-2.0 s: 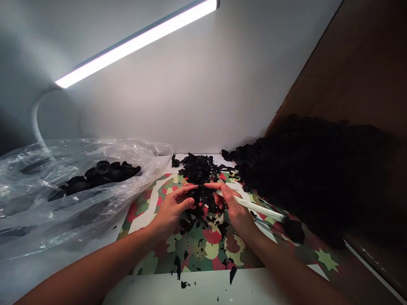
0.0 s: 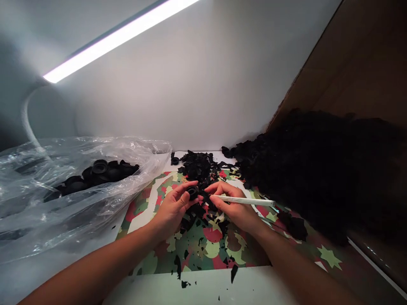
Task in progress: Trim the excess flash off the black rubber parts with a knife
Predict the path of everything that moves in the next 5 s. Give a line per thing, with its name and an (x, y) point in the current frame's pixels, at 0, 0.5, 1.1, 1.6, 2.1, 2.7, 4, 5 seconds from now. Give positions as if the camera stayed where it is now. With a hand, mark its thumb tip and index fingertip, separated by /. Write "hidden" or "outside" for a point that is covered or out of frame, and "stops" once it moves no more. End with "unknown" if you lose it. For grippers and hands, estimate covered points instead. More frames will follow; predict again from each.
white-handled craft knife: (242, 201) (240, 206) (238, 223) (229, 234) (239, 191) (234, 220) (232, 212) (236, 222)
black ribbed rubber ring: (193, 193) (195, 194) (194, 197) (196, 197) (196, 197) (198, 203) stops
left hand: (191, 191)/(197, 184) (194, 191)/(194, 197) (198, 200)/(200, 193) (202, 201)/(200, 205) (194, 192)/(195, 200) (202, 204)/(194, 209) (201, 204)/(194, 209) (202, 207)/(193, 213)
right hand: (212, 195)/(217, 205) (208, 198)/(211, 206) (207, 203)/(208, 211) (208, 203)/(206, 212) (220, 187)/(224, 194) (205, 203)/(204, 211) (214, 193)/(210, 198) (204, 205)/(207, 216)

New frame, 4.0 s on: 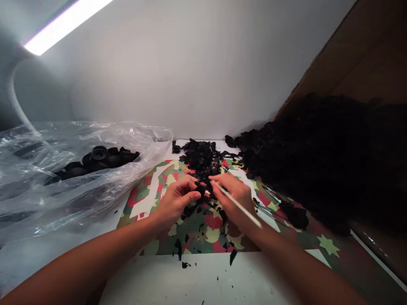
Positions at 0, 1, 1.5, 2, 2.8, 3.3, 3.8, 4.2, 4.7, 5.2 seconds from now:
white-handled craft knife: (234, 202) (239, 211) (240, 196) (241, 192) (250, 197) (239, 210) (239, 218) (237, 219) (239, 198) (229, 201)
black ribbed rubber ring: (200, 189) (198, 191) (205, 199) (201, 192) (200, 194) (200, 191) (198, 191) (199, 191) (203, 197) (203, 192)
left hand: (203, 193)/(196, 198) (203, 196)/(194, 201) (207, 201)/(197, 205) (205, 198)/(199, 199) (199, 190)/(201, 196) (199, 190)/(195, 199) (199, 190)/(197, 199) (199, 190)/(197, 200) (202, 194)/(201, 201) (200, 190)/(202, 196)
right hand: (217, 182)/(212, 187) (206, 193)/(209, 205) (218, 178)/(215, 185) (222, 181)/(214, 182) (219, 182)/(211, 183) (208, 195)/(206, 197) (209, 196)/(205, 200) (209, 196)/(204, 201) (215, 185)/(215, 191) (205, 191)/(207, 190)

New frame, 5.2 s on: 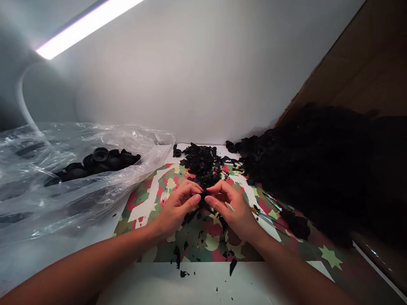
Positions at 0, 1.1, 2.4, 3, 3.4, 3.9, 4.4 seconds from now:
white-handled craft knife: (230, 208) (237, 193) (245, 216) (247, 211) (244, 216) (249, 197) (249, 220)
black ribbed rubber ring: (203, 197) (200, 198) (198, 202) (198, 203) (195, 201) (199, 203) (199, 201)
left hand: (201, 195)/(203, 201) (205, 202)/(201, 191) (204, 201)/(200, 201) (206, 204)/(200, 203) (206, 205)/(200, 204) (205, 204)/(198, 202) (206, 210)/(202, 197)
right hand: (206, 196)/(208, 195) (206, 197)/(207, 209) (209, 205)/(210, 211) (210, 204)/(212, 210) (207, 205)/(208, 212) (220, 185)/(222, 192) (206, 198)/(209, 214)

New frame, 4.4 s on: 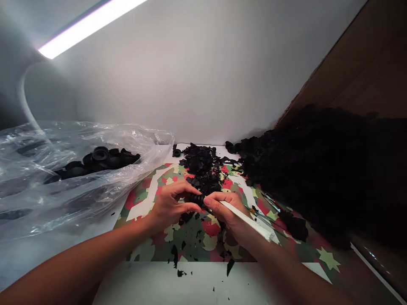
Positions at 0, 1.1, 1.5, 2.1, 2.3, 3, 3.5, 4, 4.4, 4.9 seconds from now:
white-handled craft knife: (246, 219) (245, 219) (254, 205) (236, 221) (236, 220) (229, 221) (237, 203) (237, 223) (246, 221) (227, 216)
black ribbed rubber ring: (197, 201) (198, 198) (197, 201) (194, 201) (195, 201) (199, 198) (196, 196) (197, 197) (199, 195) (202, 195)
left hand: (204, 209)/(200, 196) (202, 206)/(198, 192) (199, 200)/(195, 197) (201, 203)/(197, 203) (201, 203)/(196, 203) (202, 203)/(196, 201) (196, 201)/(200, 179) (201, 205)/(200, 188) (199, 199)/(200, 190) (198, 196)/(200, 192)
right hand: (204, 198)/(206, 214) (205, 195)/(209, 210) (223, 183)/(209, 184) (205, 206)/(203, 210) (205, 206)/(204, 210) (208, 198)/(201, 197) (209, 188)/(210, 204) (203, 198)/(202, 210) (206, 196)/(213, 214) (208, 196)/(206, 193)

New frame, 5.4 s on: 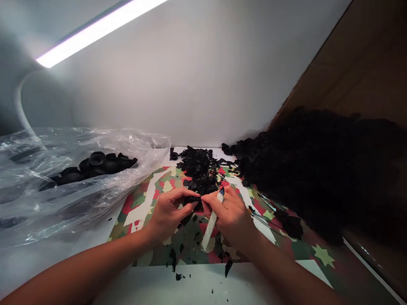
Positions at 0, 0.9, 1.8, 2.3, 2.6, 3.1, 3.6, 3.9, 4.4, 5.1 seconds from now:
white-handled craft knife: (213, 219) (214, 220) (214, 221) (218, 222) (215, 222) (228, 199) (216, 223) (213, 221) (214, 225) (224, 226)
black ribbed rubber ring: (197, 203) (198, 205) (196, 204) (195, 205) (193, 206) (195, 205) (192, 205) (192, 206) (187, 192) (197, 197)
left hand: (196, 202)/(200, 197) (198, 204)/(201, 202) (198, 207)/(202, 207) (197, 207)/(201, 206) (194, 210)/(200, 209) (196, 207)/(202, 204) (192, 205)/(202, 204) (191, 205)/(202, 206) (190, 192)/(192, 186) (199, 204)/(200, 191)
right hand: (209, 200)/(203, 207) (206, 200)/(202, 205) (204, 202)/(201, 206) (205, 201)/(200, 202) (203, 203)/(200, 206) (222, 185)/(220, 188) (200, 207)/(200, 206) (199, 206)/(201, 211) (201, 207)/(202, 212) (201, 197)/(201, 205)

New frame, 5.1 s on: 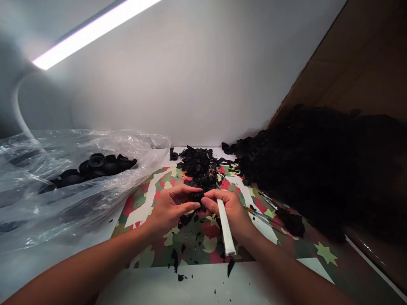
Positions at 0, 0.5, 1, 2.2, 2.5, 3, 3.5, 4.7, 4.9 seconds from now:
white-handled craft knife: (225, 225) (234, 227) (228, 223) (264, 159) (282, 144) (293, 99) (272, 134) (227, 198) (229, 193)
small pile of black rubber scraps: (200, 169) (200, 169) (200, 169) (200, 169) (201, 174) (199, 157) (193, 161) (200, 165) (198, 167)
left hand: (200, 203)/(200, 191) (198, 204)/(199, 181) (194, 193)/(206, 183) (201, 219)/(199, 220) (189, 243)/(205, 221) (206, 165)/(209, 167) (216, 238)/(238, 235) (190, 197)/(196, 193) (175, 184)/(182, 183)
right hand: (201, 197)/(201, 205) (208, 192)/(206, 203) (207, 196)/(206, 203) (263, 153)/(265, 143) (283, 133)/(283, 136) (286, 77)/(281, 85) (257, 111)/(253, 118) (220, 189)/(219, 177) (221, 184)/(222, 174)

